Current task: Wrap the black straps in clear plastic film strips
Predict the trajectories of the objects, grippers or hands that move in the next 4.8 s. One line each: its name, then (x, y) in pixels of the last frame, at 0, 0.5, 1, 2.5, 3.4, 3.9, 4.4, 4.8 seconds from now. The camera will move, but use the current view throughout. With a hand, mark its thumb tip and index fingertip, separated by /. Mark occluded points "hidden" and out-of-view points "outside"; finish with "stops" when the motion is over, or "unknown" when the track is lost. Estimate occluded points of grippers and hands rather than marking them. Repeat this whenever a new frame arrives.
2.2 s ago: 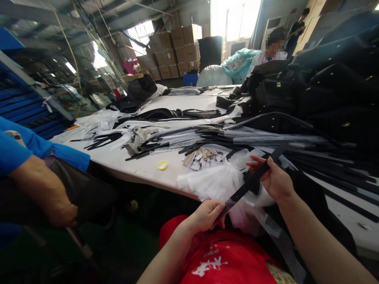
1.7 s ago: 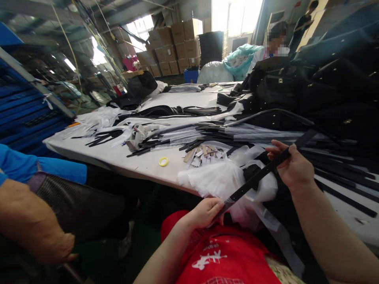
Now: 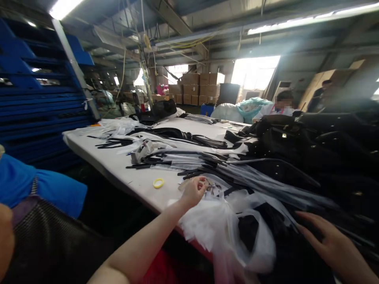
clear plastic film sleeve: hidden hidden hidden (274, 264) (209, 271) (190, 243) (186, 233) (184, 246)
black strap: hidden hidden hidden hidden hidden (218, 181) (207, 190) (215, 205)
left hand: (207, 185)/(206, 180) (164, 190)/(163, 186) (164, 182)/(165, 181) (219, 267)/(214, 264) (215, 232)/(216, 235) (199, 233)/(188, 240) (188, 227)/(190, 238) (193, 230)/(189, 242)

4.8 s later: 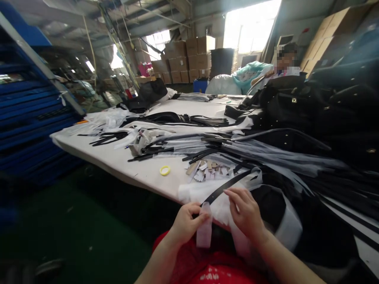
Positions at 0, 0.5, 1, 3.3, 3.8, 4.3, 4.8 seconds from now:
clear plastic film sleeve: (204, 227) (199, 232) (193, 238) (236, 224) (300, 263) (298, 135) hidden
black strap: (228, 185) (222, 199) (232, 196) (249, 201) (319, 270) (298, 135) hidden
left hand: (210, 212)/(208, 222) (207, 227)/(204, 229) (204, 230)/(203, 233) (247, 213)/(239, 217) unknown
right hand: (231, 200)/(222, 193) (224, 198)/(220, 198) (234, 196)/(231, 191) (238, 206)/(230, 206) outside outside/(359, 136) (319, 206)/(316, 200)

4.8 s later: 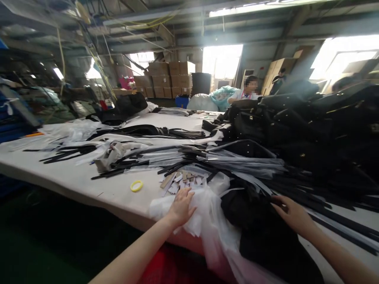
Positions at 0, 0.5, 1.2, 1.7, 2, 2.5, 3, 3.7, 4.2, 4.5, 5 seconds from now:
bundle of film-wrapped black straps: (249, 166) (234, 162) (249, 162) (299, 140) outside outside hidden hidden hidden hidden hidden
bundle of film-wrapped black straps: hidden hidden hidden hidden hidden hidden (244, 164) (244, 164) (244, 164) (244, 164) (243, 173)
left hand: (194, 207)/(195, 195) (193, 187)/(196, 179) (228, 164)/(229, 160) (292, 135)/(294, 136) outside (295, 148)/(296, 147) (259, 199)/(255, 191) (192, 183)/(194, 181) (220, 162)/(217, 145) (228, 164)/(231, 151) (221, 169)/(222, 172)
right hand: (273, 205)/(272, 200) (250, 166)/(247, 158) (260, 165)/(256, 165) (318, 142)/(313, 136) outside unknown

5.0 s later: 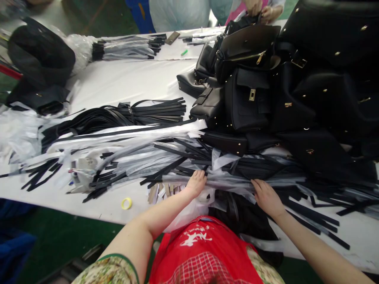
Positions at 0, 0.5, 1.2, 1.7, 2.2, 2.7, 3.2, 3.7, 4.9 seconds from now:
bundle of film-wrapped black straps: (228, 184) (227, 184) (224, 185) (230, 203) (231, 210) (229, 205) (237, 201) (236, 201) (235, 197)
left hand: (204, 180)/(206, 179) (201, 178)/(202, 179) (209, 183)/(212, 180) (217, 223)/(212, 214) (223, 224)/(219, 217) (219, 211)/(216, 205) (234, 205)/(233, 196) (231, 193)/(228, 195) (211, 200)/(213, 199)
right hand: (257, 193)/(249, 181) (256, 196)/(251, 178) (229, 194)/(228, 178) (246, 200)/(244, 196) (247, 214)/(252, 216) (245, 206)/(241, 200) (242, 208)/(238, 206) (247, 209)/(241, 205) (267, 206)/(260, 198)

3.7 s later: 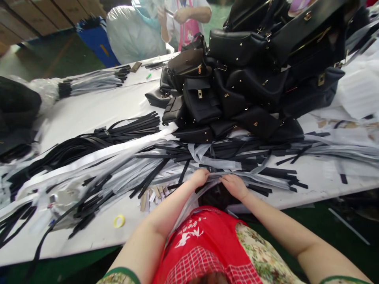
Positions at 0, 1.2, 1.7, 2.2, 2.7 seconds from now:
bundle of film-wrapped black straps: (214, 178) (212, 173) (203, 152) (199, 147) (189, 127)
left hand: (210, 173)/(209, 177) (191, 181)/(194, 180) (180, 161)/(180, 159) (180, 164)/(180, 163) (171, 150)/(167, 150)
right hand: (224, 182)/(221, 181) (238, 173)/(232, 170) (231, 162)/(230, 157) (231, 162)/(227, 156) (231, 152)/(226, 148)

